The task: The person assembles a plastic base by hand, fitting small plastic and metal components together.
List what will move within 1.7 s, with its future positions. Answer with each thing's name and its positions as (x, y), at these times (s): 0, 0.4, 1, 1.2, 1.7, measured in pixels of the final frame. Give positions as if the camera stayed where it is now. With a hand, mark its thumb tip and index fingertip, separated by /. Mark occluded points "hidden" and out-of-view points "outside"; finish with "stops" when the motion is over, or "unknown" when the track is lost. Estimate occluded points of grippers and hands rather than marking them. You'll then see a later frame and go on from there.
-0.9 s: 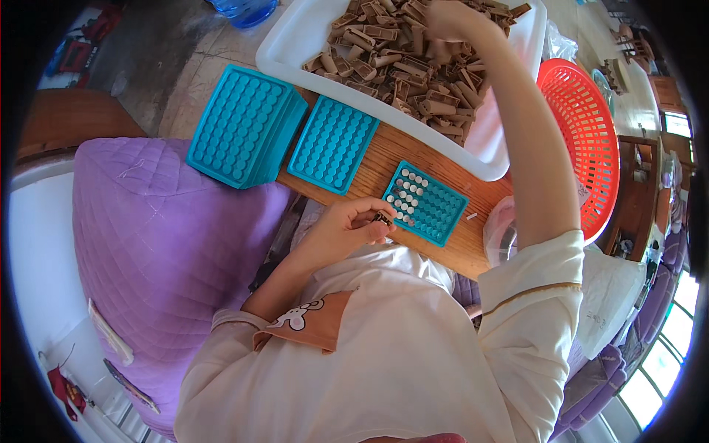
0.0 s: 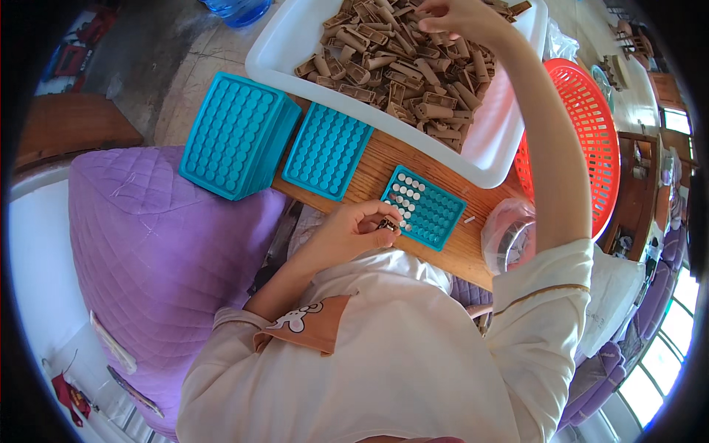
brown plastic base shell with metal parts: (388, 226) (401, 229) (428, 216) (434, 221) (432, 221)
brown plastic half-shell cover: hidden (525, 108) (503, 182) (476, 216) (438, 231)
left hand: (398, 241)/(403, 222) (407, 242)/(415, 220) (423, 214)/(433, 187) (430, 228)/(437, 192) (443, 249)/(446, 208)
right hand: (436, 28)/(441, 21) (526, 80)/(519, 76) (506, 203)/(512, 188) (469, 236)/(479, 217) (426, 240)/(445, 226)

